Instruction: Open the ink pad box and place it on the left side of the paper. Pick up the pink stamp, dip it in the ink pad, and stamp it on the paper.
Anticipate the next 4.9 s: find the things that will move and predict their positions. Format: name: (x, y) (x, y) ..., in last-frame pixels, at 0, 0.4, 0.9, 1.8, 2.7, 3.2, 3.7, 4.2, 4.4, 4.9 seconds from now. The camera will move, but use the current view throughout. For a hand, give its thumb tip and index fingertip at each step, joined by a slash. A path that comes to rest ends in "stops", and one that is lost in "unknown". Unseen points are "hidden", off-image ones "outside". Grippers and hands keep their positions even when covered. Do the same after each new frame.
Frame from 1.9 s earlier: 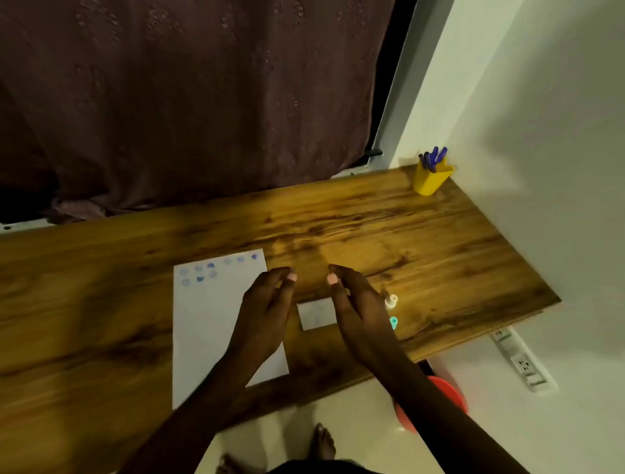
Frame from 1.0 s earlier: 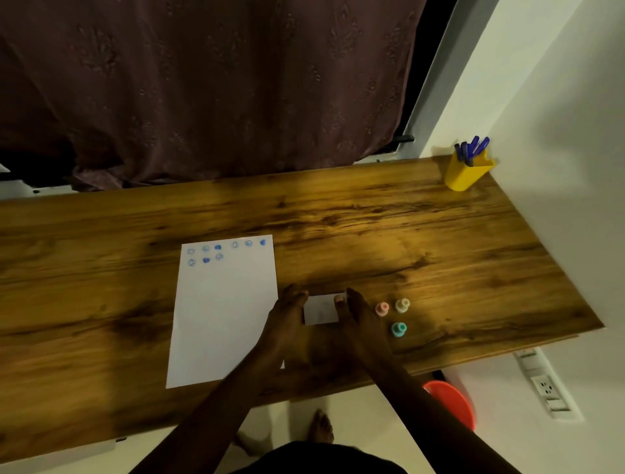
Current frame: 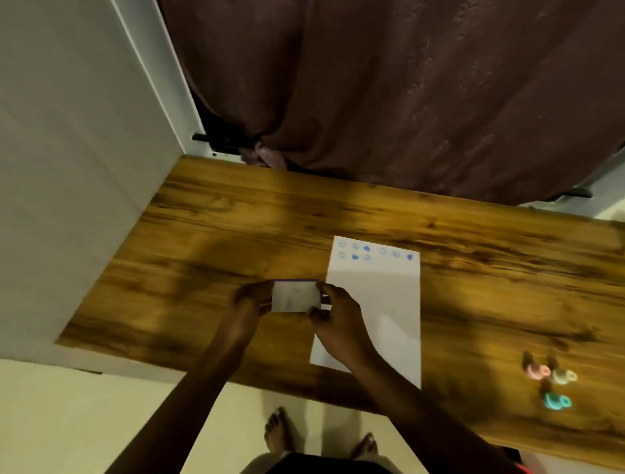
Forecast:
ink pad box with white lid: (296, 296) (273, 312) (273, 312) (274, 300) stops
pink stamp: (537, 371) (537, 371) (537, 371) (537, 371) (537, 371) (537, 371) (538, 371) (538, 370) (532, 369) (503, 335)
left hand: (265, 288)/(282, 282) (252, 323)/(256, 304) (254, 325)/(258, 303) (257, 321)/(245, 274) (257, 322)/(263, 293) (295, 305)/(299, 283) (436, 345)/(433, 327) (497, 366)/(492, 345) (498, 366)/(495, 345) (497, 351)/(503, 331)
right hand: (308, 310)/(314, 284) (282, 324)/(290, 297) (291, 324)/(290, 301) (297, 282)/(289, 277) (295, 287)/(291, 270) (332, 276)/(332, 261) (492, 344)/(491, 334) (544, 372)/(543, 351) (540, 369)/(537, 361) (523, 325)/(514, 351)

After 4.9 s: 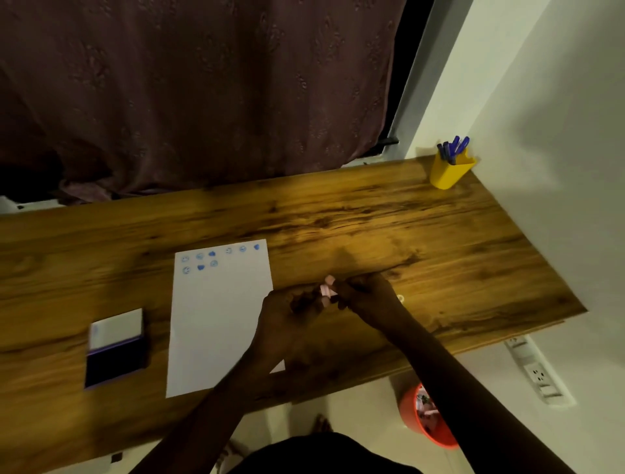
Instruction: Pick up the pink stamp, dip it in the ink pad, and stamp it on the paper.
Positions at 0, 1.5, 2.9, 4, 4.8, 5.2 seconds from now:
pink stamp: (328, 290) (122, 355) (226, 257) (210, 276) (246, 315) (303, 296)
pink stamp cap: (323, 291) (31, 344) (140, 310) (169, 307) (234, 316) (295, 297)
left hand: (323, 307)/(320, 288) (43, 344)/(41, 342) (144, 314)/(144, 310) (174, 318)/(173, 304) (238, 326)/(237, 306) (281, 324)/(276, 309)
right hand: (330, 276)/(335, 301) (128, 364)/(120, 350) (223, 255)/(230, 251) (208, 278)/(206, 274) (243, 314)/(241, 314) (304, 300)/(304, 295)

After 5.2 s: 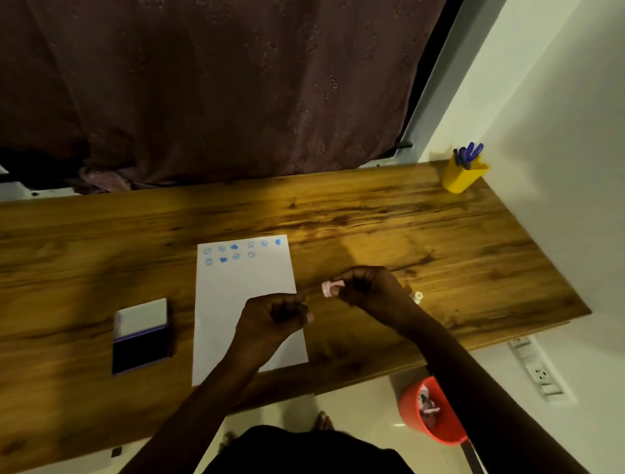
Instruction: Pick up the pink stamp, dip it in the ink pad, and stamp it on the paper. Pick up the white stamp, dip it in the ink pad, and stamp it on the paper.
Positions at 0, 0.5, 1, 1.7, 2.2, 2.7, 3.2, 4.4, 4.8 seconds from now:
pink stamp: (332, 288) (381, 266) stops
white stamp: (417, 297) (417, 297) (417, 297) (388, 278) (294, 301) (207, 309) (145, 344) (148, 321) (262, 247)
white stamp cap: hidden hidden hidden hidden (288, 300) (174, 321) (64, 346) (108, 317) (165, 309)
left hand: (312, 315)/(309, 300) (333, 317)/(332, 305) (346, 311)/(345, 300) (355, 301)/(351, 288) (289, 308)/(288, 290) (180, 330)/(175, 320) (70, 352)/(70, 343) (109, 325)/(115, 317) (168, 313)/(167, 307)
right hand: (334, 292)/(333, 288) (385, 264)/(387, 270) (403, 274)/(411, 261) (390, 268)/(397, 285) (296, 292)/(294, 297) (208, 314)/(205, 298) (146, 346)/(146, 333) (151, 329)/(156, 324) (265, 246)/(268, 248)

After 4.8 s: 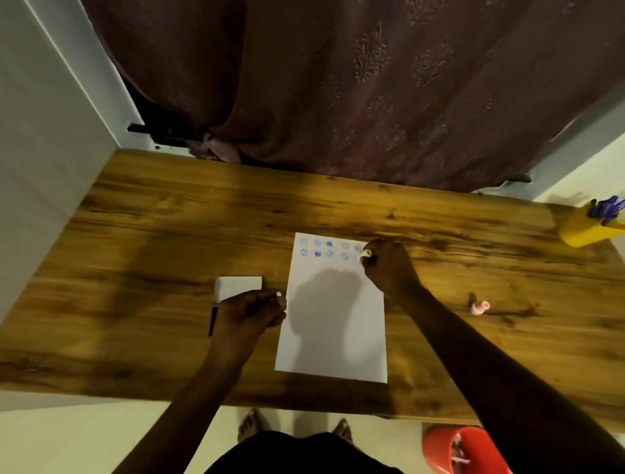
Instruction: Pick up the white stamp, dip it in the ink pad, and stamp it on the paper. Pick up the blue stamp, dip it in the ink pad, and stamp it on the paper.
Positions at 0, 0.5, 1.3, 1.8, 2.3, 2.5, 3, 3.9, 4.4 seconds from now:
white stamp: (364, 254) (361, 254) (377, 235) (396, 313) (415, 324) (419, 329) (468, 329) (504, 313) (503, 313)
blue stamp: (508, 376) (508, 376) (508, 376) (508, 376) (508, 376) (508, 376) (508, 376) (508, 376) (471, 360)
white stamp cap: (278, 294) (290, 289) (306, 292) (377, 306) (407, 321) (412, 327) (463, 328) hidden hidden
left hand: (280, 299)/(281, 292) (294, 293)/(293, 286) (311, 299)/(307, 285) (375, 319)/(377, 296) (403, 334)/(417, 310) (412, 342)/(419, 313) (451, 346)/(453, 321) (457, 343)/(461, 329) (471, 348)/(471, 334)
right hand: (368, 254)/(367, 256) (360, 254)/(364, 247) (373, 234)/(376, 239) (399, 320)/(392, 309) (419, 330)/(412, 318) (428, 335)/(418, 326) (476, 337)/(472, 333) (511, 315)/(506, 313) (503, 370)/(517, 364)

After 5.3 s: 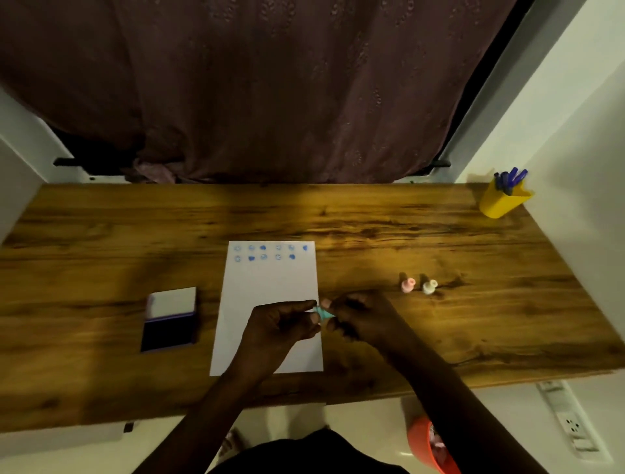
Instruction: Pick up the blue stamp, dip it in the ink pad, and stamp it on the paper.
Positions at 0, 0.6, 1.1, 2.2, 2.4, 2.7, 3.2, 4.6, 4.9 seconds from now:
blue stamp: (323, 313) (220, 308) (157, 329) (185, 298) (258, 264) (311, 253) (307, 254) (330, 294) (337, 302)
blue stamp cap: (316, 311) (175, 317) (78, 339) (144, 315) (182, 310) (203, 304) (235, 297) (306, 296) (326, 302)
left hand: (312, 320)/(314, 299) (177, 329)/(176, 315) (80, 349)/(84, 337) (145, 325)/(147, 313) (182, 318)/(184, 310) (227, 311)/(226, 298) (238, 303)/(237, 292) (307, 306)/(308, 287) (326, 311)/(327, 288)
right hand: (324, 298)/(324, 307) (210, 314)/(212, 300) (145, 331)/(151, 319) (176, 302)/(184, 298) (251, 268)/(257, 264) (307, 254)/(312, 256) (302, 254)/(308, 246) (332, 297)/(328, 288) (341, 309)/(337, 296)

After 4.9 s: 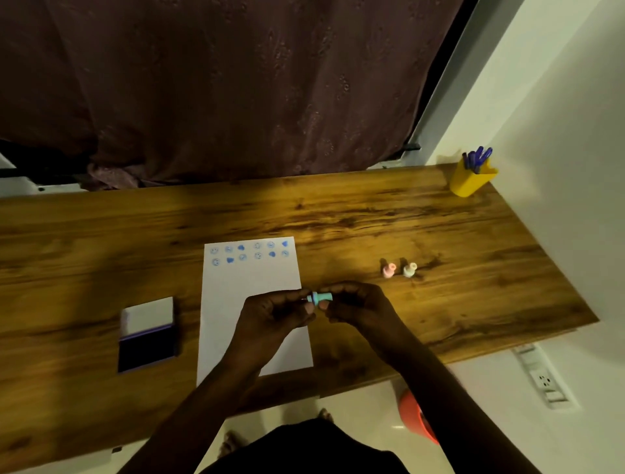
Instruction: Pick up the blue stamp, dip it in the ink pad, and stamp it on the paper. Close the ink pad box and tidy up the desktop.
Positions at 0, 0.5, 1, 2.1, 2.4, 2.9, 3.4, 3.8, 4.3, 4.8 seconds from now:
ink pad box with white lid: (147, 334) (147, 334) (147, 334) (147, 334) (147, 334) (147, 334) (146, 332) (151, 331) (151, 333) (147, 351)
blue stamp: (321, 297) (330, 304) (401, 287) stops
blue stamp cap: (311, 298) (323, 305) (396, 288) hidden hidden hidden hidden hidden hidden hidden
left hand: (311, 307)/(310, 284) (325, 313)/(327, 289) (361, 315)/(357, 295) (317, 296)/(319, 283) (254, 303)/(250, 290) (126, 329)/(124, 320) (114, 339)/(117, 329) (116, 337)/(122, 322) (115, 337)/(119, 327) (107, 359)/(118, 343)
right hand: (326, 303)/(321, 290) (335, 305)/(329, 306) (398, 288)/(406, 292) (381, 265)/(380, 266) (292, 277)/(288, 275) (187, 306)/(193, 305) (164, 312)/(174, 313) (166, 316)/(173, 313) (171, 319)/(172, 313) (171, 341)/(164, 332)

